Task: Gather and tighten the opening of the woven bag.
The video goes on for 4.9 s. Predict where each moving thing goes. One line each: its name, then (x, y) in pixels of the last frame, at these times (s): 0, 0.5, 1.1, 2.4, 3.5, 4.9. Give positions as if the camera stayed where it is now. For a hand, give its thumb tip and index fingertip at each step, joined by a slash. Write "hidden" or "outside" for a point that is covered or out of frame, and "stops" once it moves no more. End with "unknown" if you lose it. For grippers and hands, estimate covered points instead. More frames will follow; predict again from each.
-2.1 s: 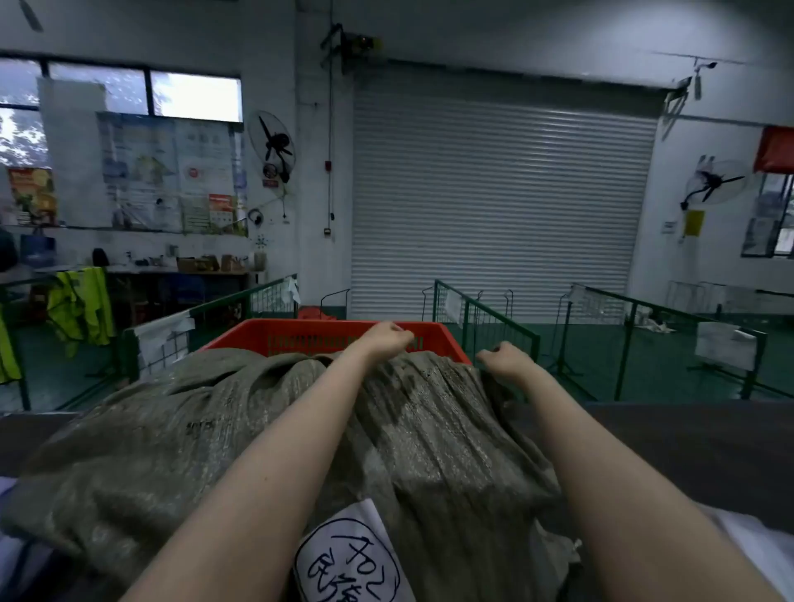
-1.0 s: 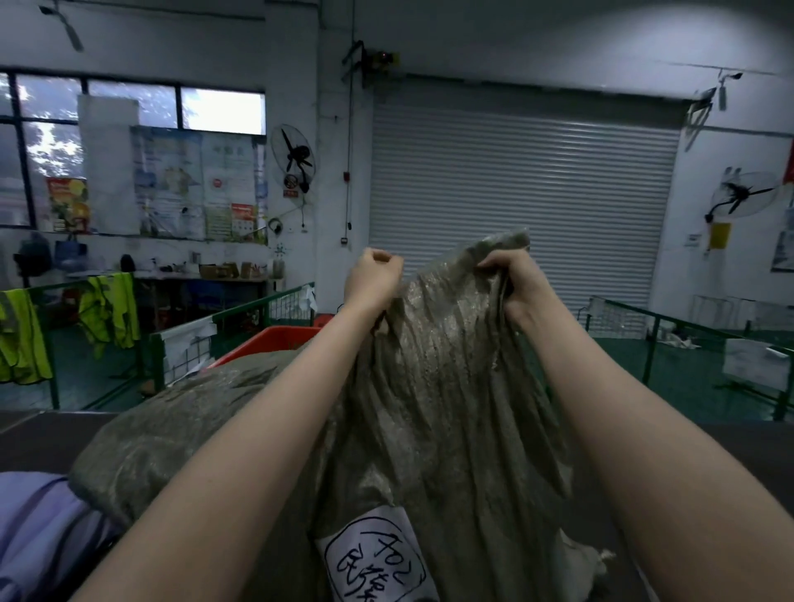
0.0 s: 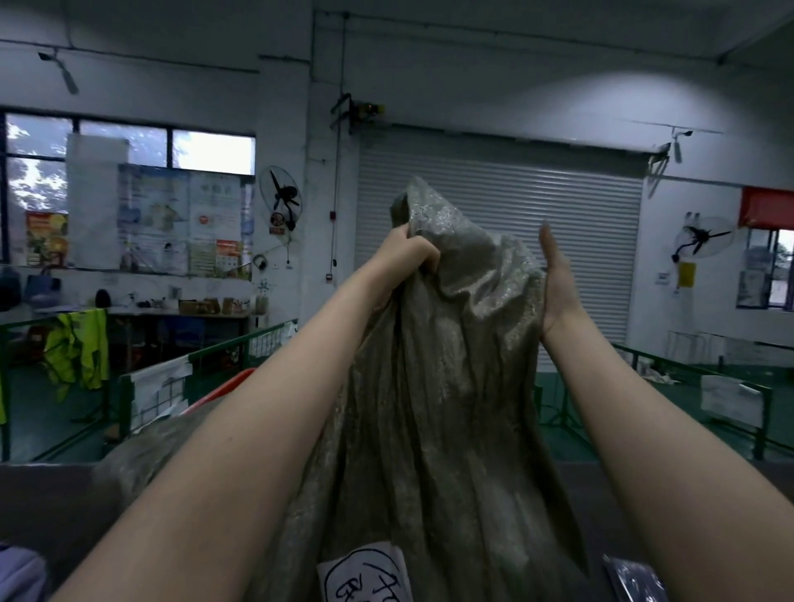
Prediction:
gray-green woven bag: (416, 428) (415, 452) (407, 459) (404, 464) (384, 485) (380, 514)
left hand: (431, 264)/(440, 245) (437, 259)/(451, 261) (445, 280)/(431, 279) (414, 296)/(425, 310) (377, 261)/(342, 273) (414, 367)/(396, 351)
right hand: (528, 220)/(470, 243) (470, 274)/(459, 277) (481, 285)/(473, 287) (450, 273)/(425, 276) (437, 294)/(429, 288) (382, 269)/(370, 274)

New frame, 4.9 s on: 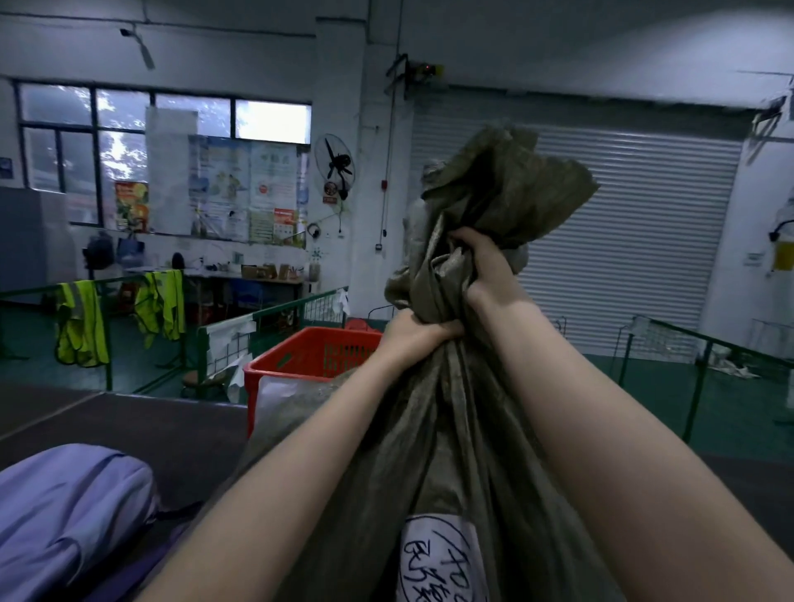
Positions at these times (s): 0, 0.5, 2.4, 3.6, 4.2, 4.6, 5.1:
gray-green woven bag: (434, 459) (425, 493) (389, 550) (329, 557) (321, 539) (320, 554) (334, 560)
left hand: (473, 326)/(454, 311) (449, 319)/(428, 308) (411, 397)/(403, 403) (416, 423)/(383, 401) (508, 554)/(476, 511) outside (568, 519)/(563, 530)
right hand: (445, 229)/(433, 233) (427, 370)/(441, 339) (367, 376)/(388, 382) (409, 499)/(427, 515) outside/(485, 589) (558, 571)/(524, 555) (552, 568)/(576, 574)

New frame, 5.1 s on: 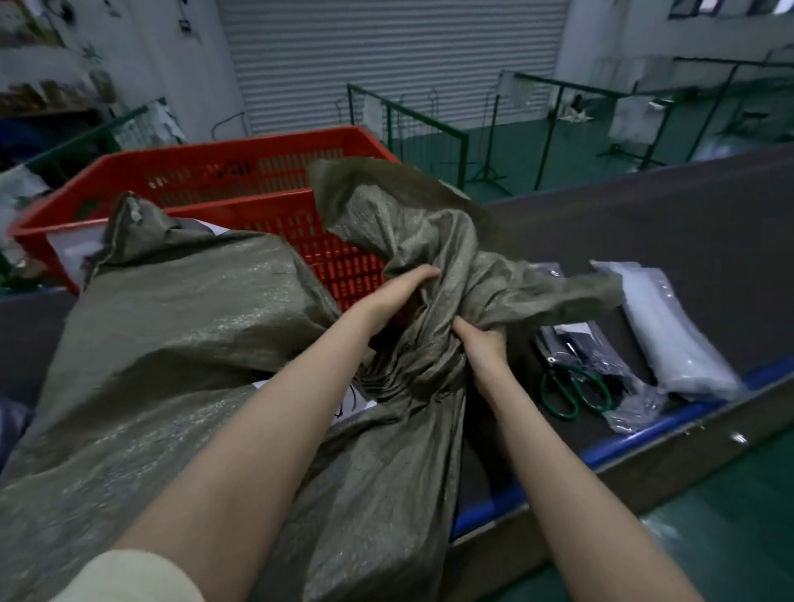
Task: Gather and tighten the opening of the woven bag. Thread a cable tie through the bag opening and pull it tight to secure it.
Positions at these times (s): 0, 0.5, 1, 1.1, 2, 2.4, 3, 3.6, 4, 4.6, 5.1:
gray-green woven bag: (242, 385) (355, 372) (337, 369) (337, 366) (385, 387) (386, 382) (393, 383) (335, 395) (302, 406) (287, 405) (288, 425)
black cable tie: hidden hidden hidden hidden hidden hidden (609, 313) (524, 318) (519, 416) (470, 459) (436, 431)
left hand: (451, 272)/(447, 282) (503, 300)/(488, 311) (484, 272)/(431, 272) (514, 281)/(482, 290) (612, 386)/(611, 359) (623, 410)/(612, 371) (613, 304)/(618, 307) (495, 443)/(470, 352) (431, 372)/(404, 344) (407, 349)/(390, 355) (429, 373)/(425, 376)
right hand: (442, 314)/(461, 311) (512, 323)/(505, 325) (560, 339)/(543, 349) (547, 329)/(526, 335) (620, 387)/(621, 384) (630, 376)/(630, 390) (632, 333)/(624, 332) (531, 337)/(527, 338) (510, 417)/(527, 423) (441, 420)/(449, 426) (427, 402)/(398, 416)

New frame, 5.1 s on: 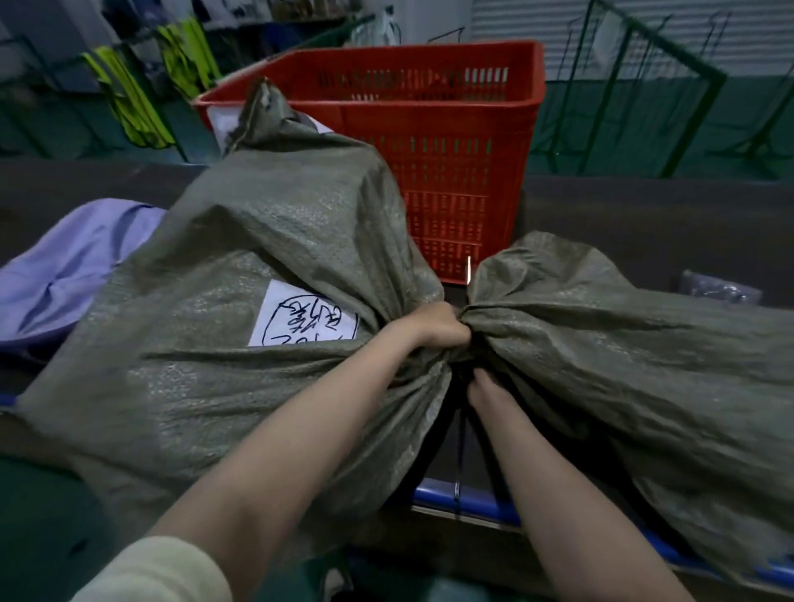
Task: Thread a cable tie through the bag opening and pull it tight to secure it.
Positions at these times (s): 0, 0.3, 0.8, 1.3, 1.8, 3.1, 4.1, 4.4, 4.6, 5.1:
black cable tie: (463, 403) (476, 413) (451, 300) (437, 293) (485, 328) (489, 343) (475, 349) (466, 352) (463, 355) (454, 359)
left hand: (463, 341)/(461, 343) (477, 349)/(472, 306) (464, 268)/(466, 265) (449, 277)/(458, 279) (479, 307)/(480, 323) (491, 335)/(486, 341) (471, 363)/(484, 352) (454, 349)/(460, 338) (449, 347)/(458, 342) (435, 345)/(445, 338)

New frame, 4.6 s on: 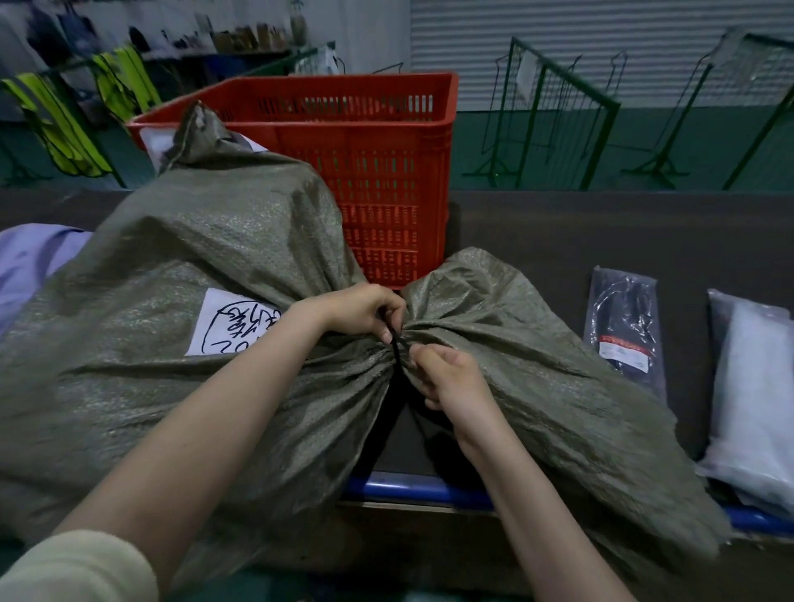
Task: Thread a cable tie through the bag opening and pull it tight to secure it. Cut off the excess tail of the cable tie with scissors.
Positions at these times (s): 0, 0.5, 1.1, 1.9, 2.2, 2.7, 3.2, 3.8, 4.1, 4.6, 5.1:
gray-green woven bag: (223, 323) (222, 325) (229, 322) (266, 322) (274, 316) (267, 317) (267, 316) (218, 328) stops
black cable tie: (396, 344) (388, 349) (385, 352) (387, 334) (387, 334) (387, 334) (388, 336) (390, 338) (381, 323) (385, 326) (385, 329)
green-handled scissors: hidden hidden hidden hidden (587, 421) (574, 407) (595, 369) (506, 317) (479, 325) (433, 321) (428, 321)
left hand: (388, 343)/(395, 336) (377, 343)/(385, 335) (371, 343)/(383, 339) (432, 433)/(434, 442) (487, 353)/(502, 328) (478, 356)/(501, 320) (484, 356)/(501, 345) (386, 344)/(392, 327) (382, 295)/(377, 291) (391, 298)/(387, 295) (390, 291)/(388, 292)
right hand: (408, 345)/(415, 370) (406, 354)/(420, 378) (408, 360)/(426, 384) (486, 358)/(493, 380) (493, 436)/(499, 443) (551, 422)/(598, 412) (545, 365)/(547, 371) (496, 323)/(522, 338) (454, 331)/(506, 323) (408, 339)/(451, 314) (405, 340)/(452, 315)

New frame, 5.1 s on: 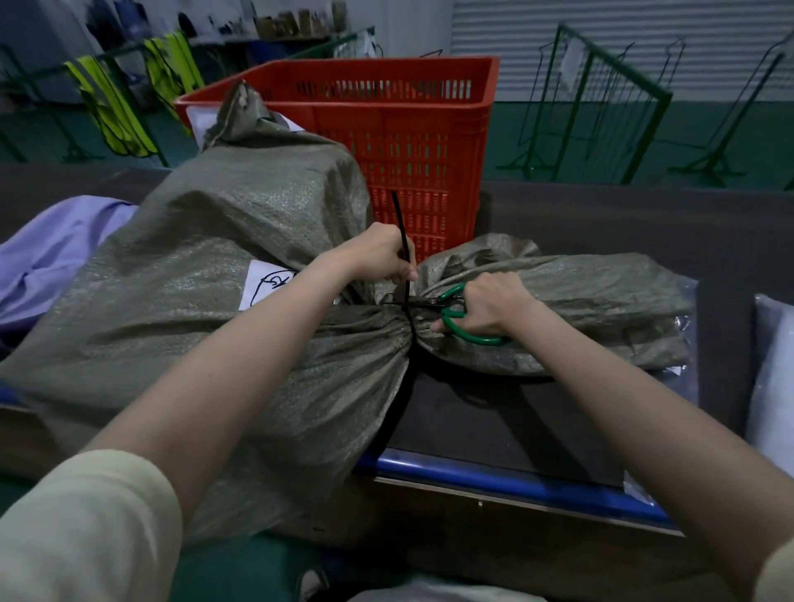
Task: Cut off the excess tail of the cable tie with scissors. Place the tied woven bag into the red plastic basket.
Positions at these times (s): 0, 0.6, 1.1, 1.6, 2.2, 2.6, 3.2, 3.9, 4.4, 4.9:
gray-green woven bag: (242, 304) (242, 304) (242, 304) (338, 302) (304, 287) (283, 287) (256, 288) (301, 231) (321, 227) (323, 244)
green-handled scissors: (452, 307) (483, 317) (627, 369) (648, 412) (575, 399) (587, 407) (587, 407) (587, 407) hidden hidden
black cable tie tail piece: hidden (416, 227) (543, 423) (551, 411) (559, 398) (559, 398) (559, 398) hidden hidden hidden
left hand: (415, 274)/(413, 274) (443, 260)/(435, 269) (561, 431)/(537, 436) (589, 380)/(560, 388) (552, 311)/(552, 290) (508, 284)/(519, 300) (371, 221)/(359, 225) (233, 5)/(246, 28) (258, 61)/(247, 68) (288, 115)/(292, 136)
right hand: (427, 322)/(476, 302) (462, 314)/(501, 311) (619, 353)/(635, 383) (647, 396)/(660, 426) (588, 403)/(597, 406) (479, 369)/(489, 388) (389, 280)/(389, 271) (320, 73)/(338, 83) (349, 69)/(351, 47) (277, 107)/(372, 97)

